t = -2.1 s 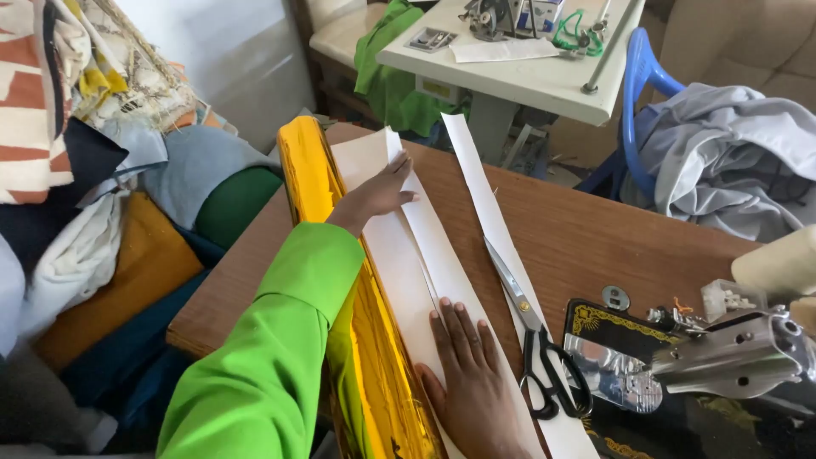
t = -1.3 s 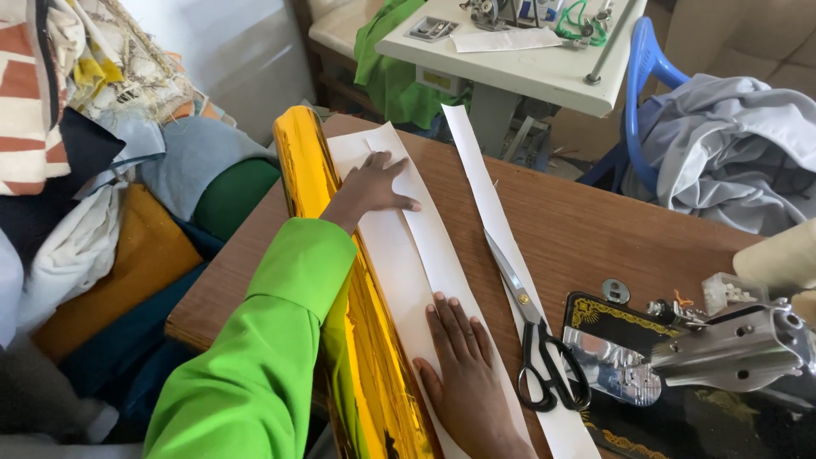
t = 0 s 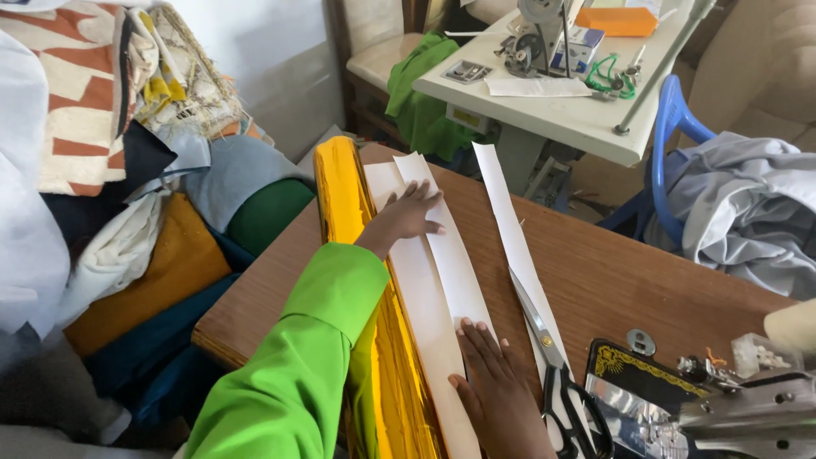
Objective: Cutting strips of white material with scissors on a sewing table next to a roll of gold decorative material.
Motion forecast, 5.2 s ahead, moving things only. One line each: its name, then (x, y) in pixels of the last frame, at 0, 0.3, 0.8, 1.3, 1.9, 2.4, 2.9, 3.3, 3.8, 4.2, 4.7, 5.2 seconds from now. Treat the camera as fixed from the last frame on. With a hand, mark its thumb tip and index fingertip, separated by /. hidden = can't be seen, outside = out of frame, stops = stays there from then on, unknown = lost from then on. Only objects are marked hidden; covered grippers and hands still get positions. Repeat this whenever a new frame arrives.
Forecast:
black-handled scissors: (556, 362) (556, 362) (556, 362) (558, 365) (561, 369) (511, 388) (502, 389) (477, 364) (467, 351) (463, 334) (464, 331) (460, 320)
long white strip: (462, 287) (467, 287) (461, 298) (444, 319) stops
left hand: (443, 229)/(441, 191) (449, 235)/(434, 185) (448, 254)/(435, 189) (449, 256)/(436, 189) (451, 255)/(436, 190) (450, 256)/(436, 191) (451, 255)/(435, 190) (450, 256)/(436, 191) (451, 256)/(436, 190) (452, 256)/(436, 191) (429, 230)/(440, 193) (423, 226)/(439, 198)
right hand: (454, 377)/(460, 329) (452, 375)/(460, 328) (466, 390)/(473, 343) (565, 452)/(598, 425) (603, 422)/(573, 412) (528, 400)/(516, 444) (528, 396)/(519, 450) (490, 369)/(486, 411) (479, 350)/(475, 390) (474, 334)/(470, 376) (474, 335)/(470, 372) (468, 318)/(467, 360)

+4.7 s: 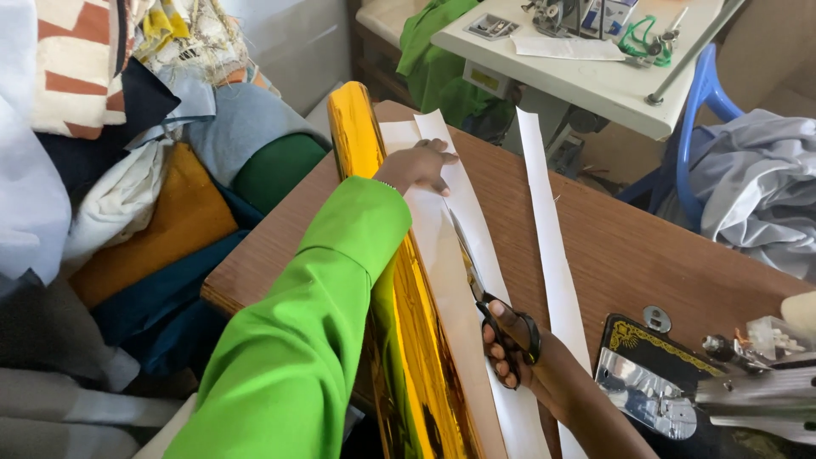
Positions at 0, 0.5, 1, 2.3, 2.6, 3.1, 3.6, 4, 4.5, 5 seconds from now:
black-handled scissors: (482, 298) (478, 287) (471, 266) (453, 249) (453, 250) (446, 232) (449, 216) (447, 200) (447, 197) (445, 191)
left hand: (444, 195)/(456, 157) (437, 191)/(454, 162) (433, 185)/(454, 160) (419, 175)/(450, 163) (416, 164)/(449, 164) (418, 162)/(449, 163) (415, 159)/(448, 160) (417, 158)/(446, 159) (421, 160)/(447, 162) (422, 165)/(448, 164)
right hand: (492, 303)/(485, 339) (488, 286)/(483, 327) (479, 263)/(476, 301) (456, 235)/(452, 277) (456, 238)/(451, 278) (444, 222)/(444, 259) (442, 203)/(446, 240) (439, 187)/(444, 230) (436, 189)/(443, 225) (433, 183)/(441, 220)

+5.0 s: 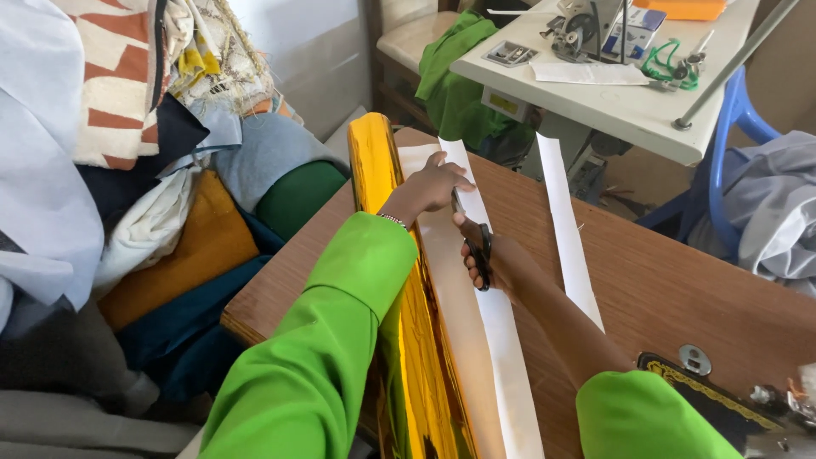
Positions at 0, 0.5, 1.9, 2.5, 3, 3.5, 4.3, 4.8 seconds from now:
black-handled scissors: (467, 227) (467, 234) (461, 201) (523, 223) (644, 374) (657, 374) stops
long white strip: hidden hidden hidden (511, 299) (520, 320) (515, 311) (524, 364) (486, 352)
left hand: (442, 194)/(468, 193) (441, 185)/(470, 185) (438, 191)/(436, 166) (440, 191)/(436, 168) (490, 197)/(460, 204) (473, 193)/(461, 193) (425, 195)/(417, 177) (437, 222)/(438, 184)
right hand: (454, 218)/(462, 255) (454, 230)/(463, 259) (444, 198)/(457, 226) (513, 231)/(528, 260) (641, 418)/(657, 415) outside/(540, 415) (545, 445)/(539, 424) outside/(519, 423)

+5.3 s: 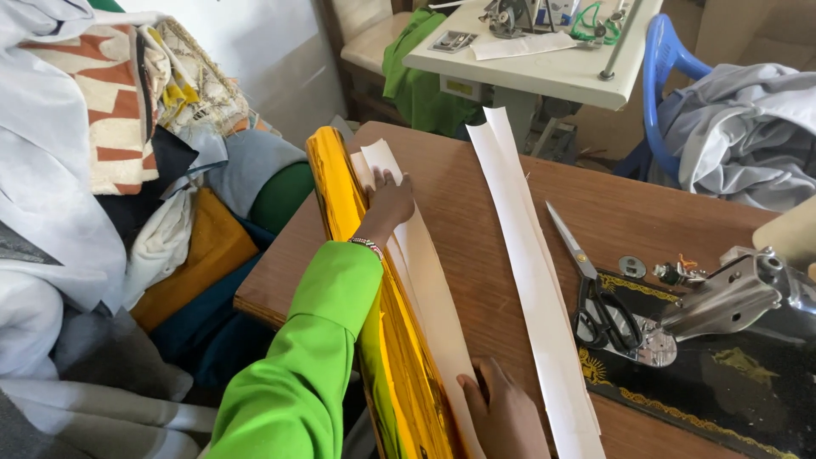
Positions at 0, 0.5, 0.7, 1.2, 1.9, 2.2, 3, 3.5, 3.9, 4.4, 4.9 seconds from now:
roll of gold foil with white backing: (391, 316) (371, 309) (392, 315) (415, 312) (352, 365) (379, 382) (267, 342) stops
long white strip: (437, 293) (444, 296) (455, 283) (445, 257) (467, 271) (451, 268) (446, 255) (457, 264) (459, 264) (464, 267) (472, 272)
left hand: (392, 196)/(405, 172) (391, 229)/(408, 181) (385, 226)/(392, 180) (395, 238)/(383, 195) (413, 231)/(382, 196) (423, 238)/(377, 192) (420, 240)/(372, 193) (422, 237)/(376, 189) (422, 237)/(377, 185) (420, 236)/(382, 188) (423, 246)/(385, 189)
right hand: (463, 378)/(471, 375) (483, 370)/(487, 370) (510, 337)/(510, 330) (507, 304)/(492, 271) outside/(365, 436) outside/(399, 378) (478, 321)/(467, 284) (510, 320)/(501, 290) (507, 329)/(507, 299) (505, 329)/(510, 303) (531, 351)/(546, 310)

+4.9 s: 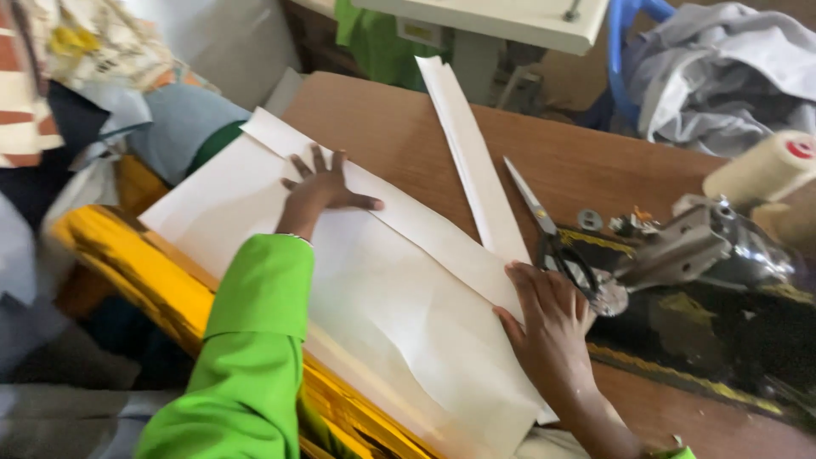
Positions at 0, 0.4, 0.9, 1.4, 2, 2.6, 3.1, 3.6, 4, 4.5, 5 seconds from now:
black-handled scissors: (552, 237) (552, 237) (552, 237) (552, 237) (552, 237) (552, 237) (552, 237) (552, 237) (552, 237) (553, 236) (533, 221)
long white strip: (497, 210) (497, 210) (497, 210) (497, 210) (478, 219) (674, 246) (685, 276) (697, 309) (708, 337) stops
long white strip: (487, 210) (495, 223) (514, 171) (612, 271) (468, 231) (663, 248) (674, 275) (687, 307) (699, 336) stops
right hand: (496, 312)/(511, 270) (528, 280)/(538, 259) (539, 186)/(546, 179) (673, 349)/(664, 319) (477, 248)/(493, 238) (690, 302)/(694, 289) unknown

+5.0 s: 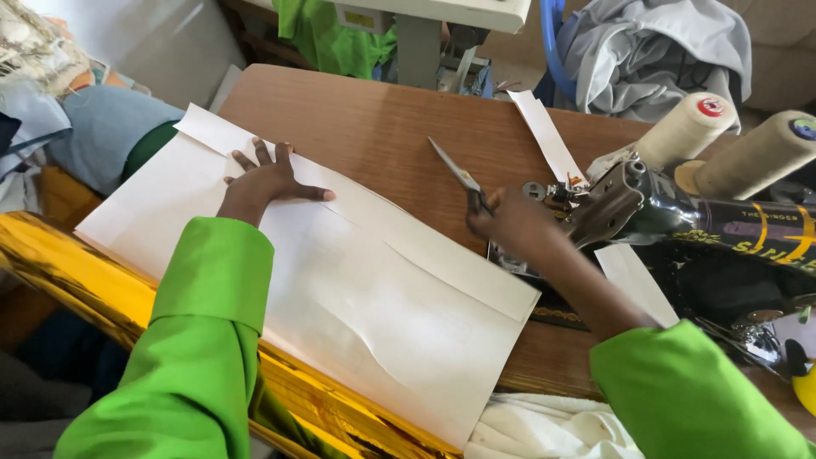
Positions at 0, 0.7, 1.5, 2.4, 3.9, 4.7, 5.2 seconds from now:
black-handled scissors: (477, 194) (546, 329) (557, 337) (630, 398) (615, 365) stops
left hand: (337, 195)/(285, 146) (337, 197)/(284, 140) (452, 286)/(466, 244) (461, 284)/(478, 247) (456, 285)/(478, 252) stops
right hand: (474, 222)/(487, 220) (564, 379)/(569, 372) (557, 373)/(579, 387) (661, 458)/(663, 456) (654, 407)/(672, 413) (646, 405)/(672, 415) (650, 410)/(665, 419)

